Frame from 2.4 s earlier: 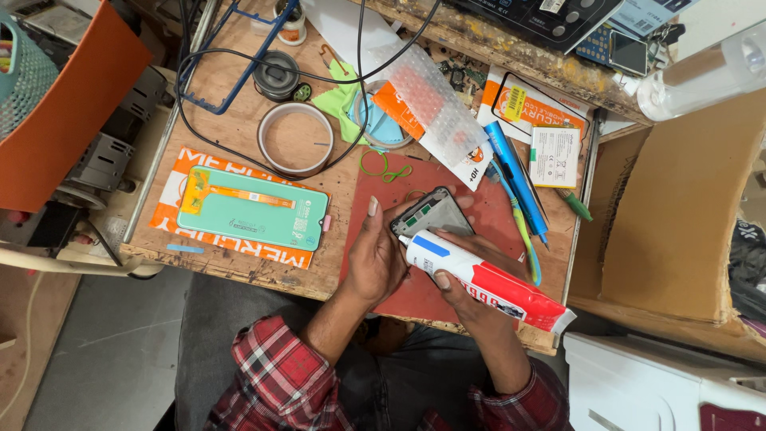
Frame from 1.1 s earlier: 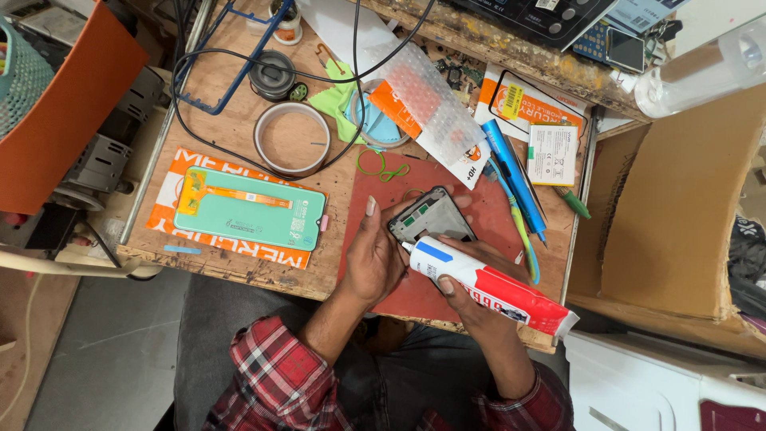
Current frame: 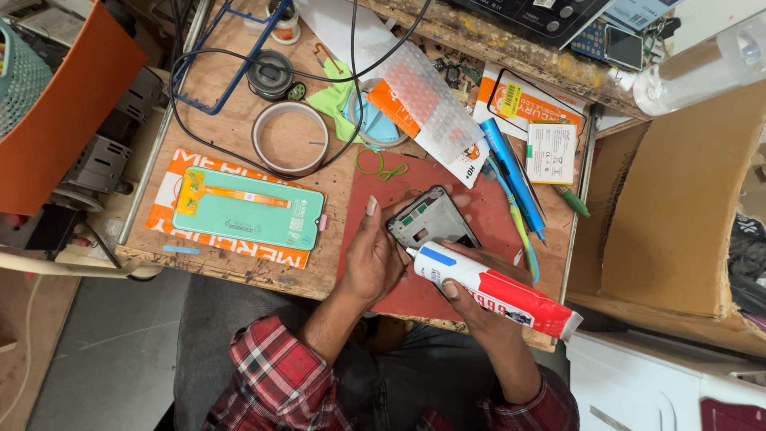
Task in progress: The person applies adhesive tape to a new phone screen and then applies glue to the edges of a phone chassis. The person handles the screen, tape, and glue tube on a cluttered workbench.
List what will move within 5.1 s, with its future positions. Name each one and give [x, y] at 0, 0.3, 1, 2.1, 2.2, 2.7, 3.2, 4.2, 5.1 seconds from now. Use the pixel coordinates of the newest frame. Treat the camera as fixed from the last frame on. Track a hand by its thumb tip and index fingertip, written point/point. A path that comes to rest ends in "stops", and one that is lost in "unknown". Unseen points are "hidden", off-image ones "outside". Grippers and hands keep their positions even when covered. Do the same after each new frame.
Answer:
red and white glue tube: [496, 290] [497, 291] [500, 294] [503, 298] [504, 298] [504, 300] [506, 302] [510, 309] [512, 314]
left hand: [367, 197]/[440, 192] [367, 199]/[441, 192] [369, 199]/[433, 190] [431, 234]/[448, 194] stops
right hand: [441, 280]/[450, 244] [443, 281]/[451, 246] [448, 284]/[454, 250] [451, 290]/[458, 255] [451, 289]/[459, 255] [453, 292]/[460, 258] [456, 294]/[463, 262] [461, 298]/[466, 268] [463, 303]/[468, 272]

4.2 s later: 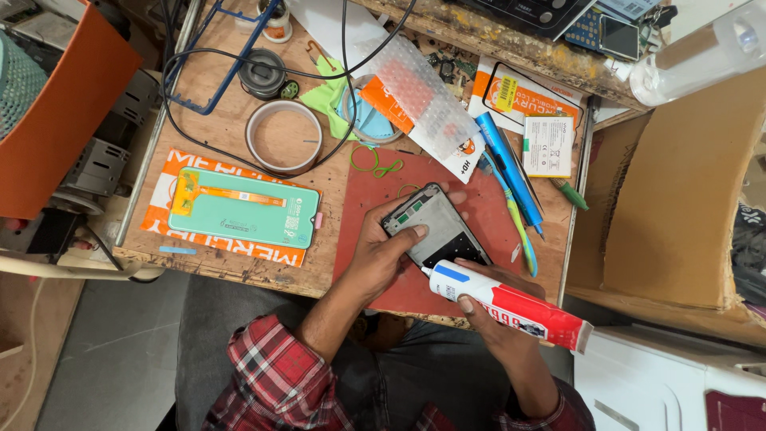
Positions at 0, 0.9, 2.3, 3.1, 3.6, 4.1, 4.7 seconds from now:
red and white glue tube: [507, 305] [510, 310] [519, 320] [543, 326] [634, 331] [593, 324] [602, 318]
left hand: [426, 231]/[443, 194] [426, 231]/[442, 192] [427, 230]/[444, 190] [425, 231]/[439, 192] [417, 233]/[432, 191] [417, 234]/[437, 192] [398, 215]/[433, 188]
right hand: [458, 295]/[464, 265] [461, 300]/[466, 269] [470, 309]/[474, 277] [493, 321]/[499, 292] [587, 310]/[603, 307] [537, 308]/[554, 307] [579, 311]/[562, 287]

